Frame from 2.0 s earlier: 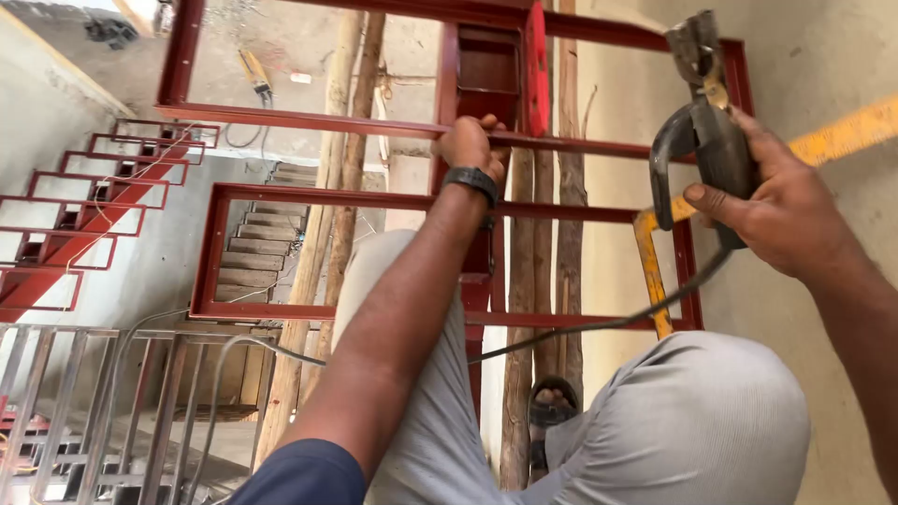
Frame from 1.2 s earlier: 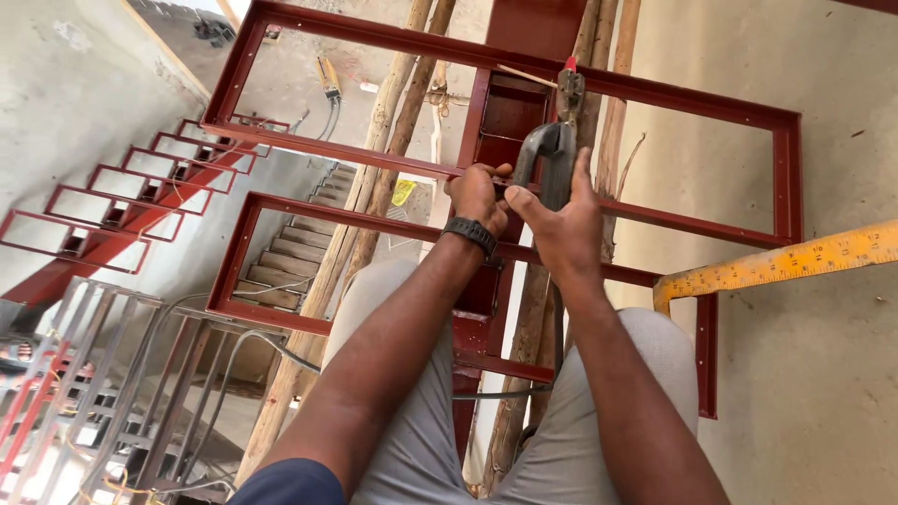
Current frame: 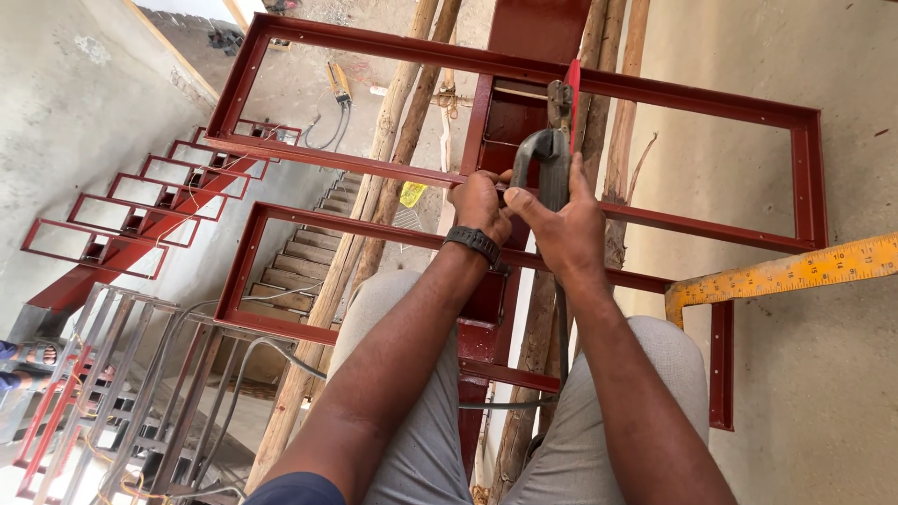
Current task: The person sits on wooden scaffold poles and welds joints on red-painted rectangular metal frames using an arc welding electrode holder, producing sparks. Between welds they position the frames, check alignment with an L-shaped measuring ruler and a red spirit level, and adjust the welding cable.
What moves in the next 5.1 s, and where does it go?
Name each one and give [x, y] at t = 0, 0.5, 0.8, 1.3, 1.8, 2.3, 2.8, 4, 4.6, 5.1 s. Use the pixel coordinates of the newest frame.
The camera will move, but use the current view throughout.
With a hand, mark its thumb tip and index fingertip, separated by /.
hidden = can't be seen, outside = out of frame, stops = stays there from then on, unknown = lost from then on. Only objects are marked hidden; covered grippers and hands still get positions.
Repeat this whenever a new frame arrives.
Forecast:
black welding electrode holder with cable: [553, 157] [557, 154] [558, 156] [569, 154] [548, 161] [551, 163] [551, 162] [857, 295] [642, 287] [645, 230]
red rectangular metal frame: [519, 126] [521, 126] [520, 126] [518, 127] [517, 129] [519, 129] [523, 130] [504, 128] [514, 133] [544, 154]
left hand: [492, 179]/[488, 177] [495, 180]/[484, 177] [497, 176]/[495, 173] [495, 180]/[494, 175] [497, 180]/[489, 182] [499, 181]/[492, 183] [498, 183]/[481, 186] [497, 179]/[480, 176] [498, 173]/[497, 170] [520, 198]/[528, 194]
right hand: [510, 194]/[582, 158] [521, 189]/[588, 156] [523, 190]/[590, 160] [531, 188]/[602, 158] [500, 207]/[580, 157] [502, 205]/[579, 162] [505, 206]/[584, 157] [828, 391]/[850, 295] [635, 353]/[671, 271] [615, 264]/[655, 238]

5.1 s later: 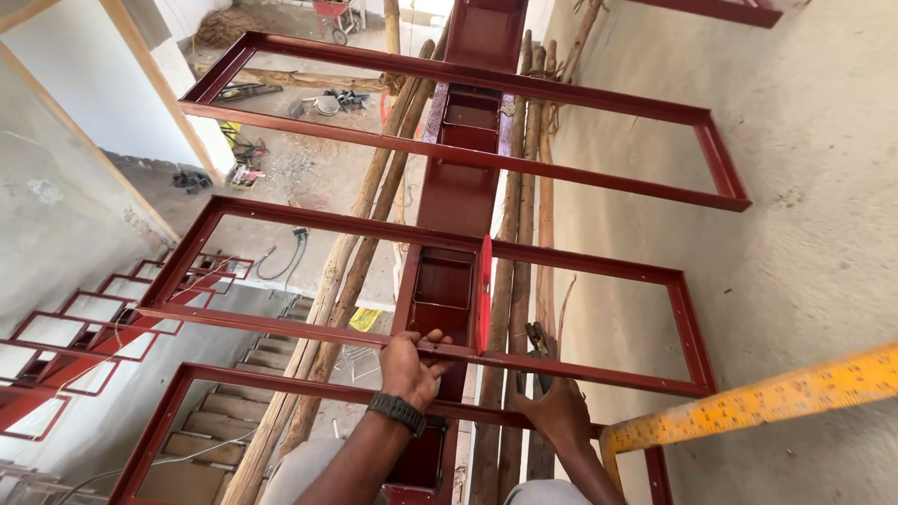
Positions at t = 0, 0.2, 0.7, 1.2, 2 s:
black welding electrode holder with cable: [540, 365] [540, 357] [528, 366] [529, 385] [519, 371]
left hand: [415, 335]/[424, 331] [415, 337]/[420, 332] [412, 339]/[418, 334] [409, 339]/[414, 333] [160, 246]/[119, 278]
right hand: [514, 400]/[554, 372] [514, 393]/[541, 381] [523, 396]/[543, 375] [556, 389]/[550, 386] [570, 361]/[561, 359]

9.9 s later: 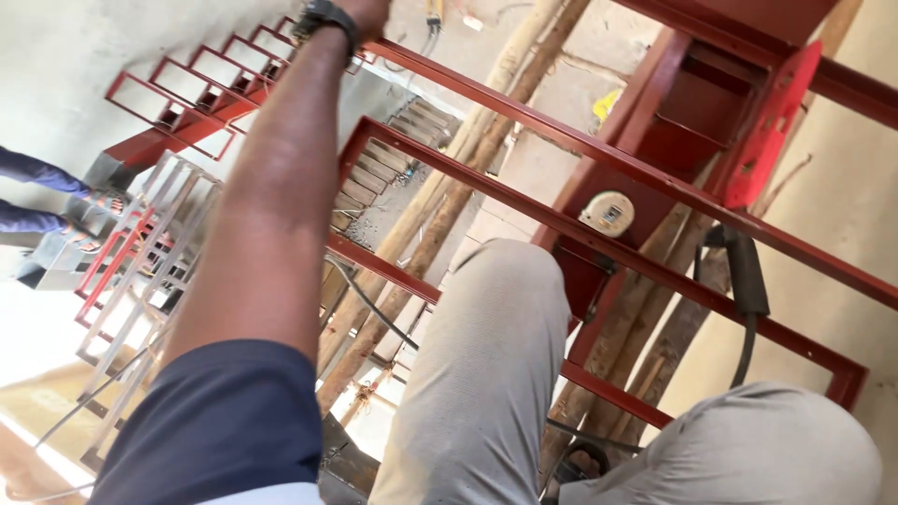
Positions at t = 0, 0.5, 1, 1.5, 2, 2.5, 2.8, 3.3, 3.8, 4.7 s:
yellow L-shaped ruler: hidden [746, 40] [504, 71] [408, 34] [367, 48] [388, 54] [374, 52] [375, 53] [369, 51] [375, 60]
red rectangular metal frame: hidden [699, 85] [656, 64] [630, 92] [633, 112] [631, 126] [627, 133] [625, 132] [622, 133] [616, 142]

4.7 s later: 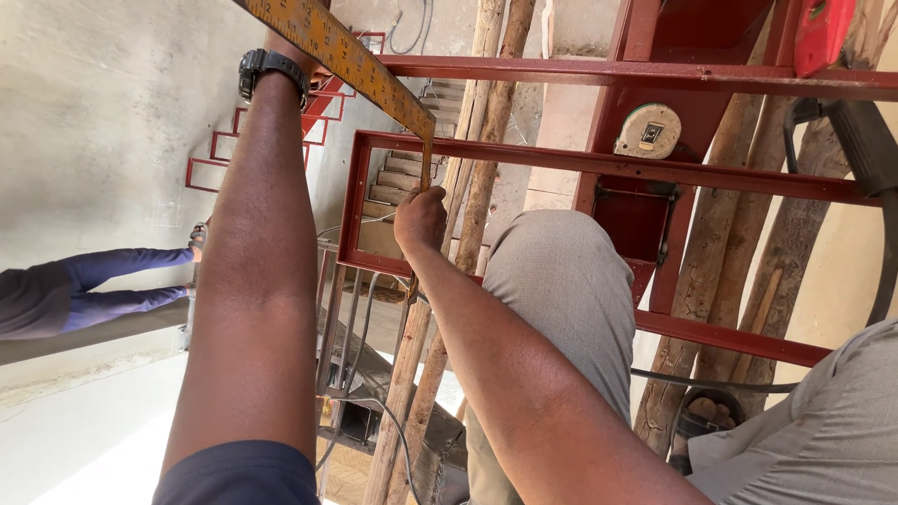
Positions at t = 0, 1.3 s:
yellow L-shaped ruler: [372, 79] [346, 54]
red rectangular metal frame: [695, 14] outside
left hand: [317, 12]/[320, 10] outside
right hand: [416, 181]/[423, 198] [396, 181]/[401, 201]

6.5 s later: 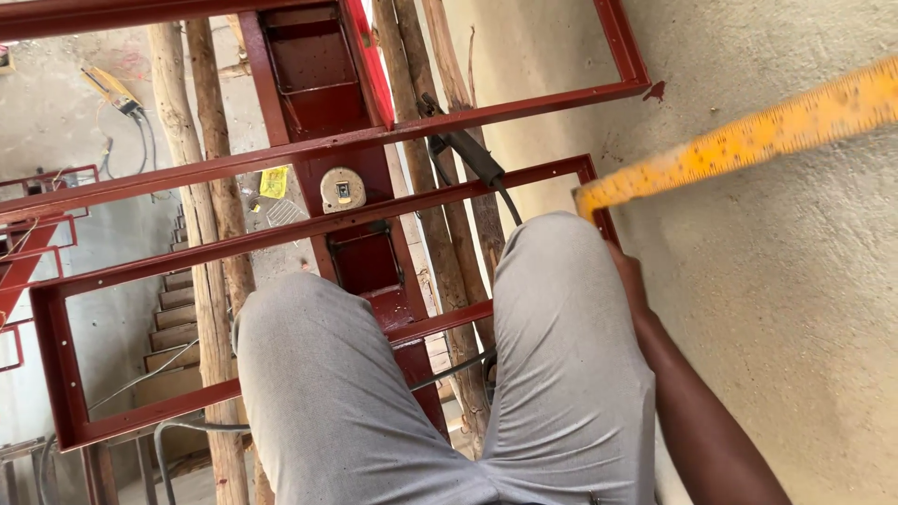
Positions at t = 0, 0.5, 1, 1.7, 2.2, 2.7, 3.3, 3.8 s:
black welding electrode holder with cable: [466, 147] [466, 147] [466, 147] [451, 146] [467, 139] [526, 226] [311, 141] [315, 122]
yellow L-shaped ruler: [688, 161] [646, 110] [622, 112] [568, 109] stops
red rectangular metal frame: hidden hidden hidden [303, 87] [294, 76] [295, 74] [287, 69] [287, 69]
right hand: [603, 250]/[591, 267] [566, 237]/[564, 228] [576, 221]/[583, 209] [459, 182]/[466, 161] [491, 177]/[480, 133] [571, 257]/[523, 212] [342, 203]/[321, 127] [334, 174]/[319, 107]

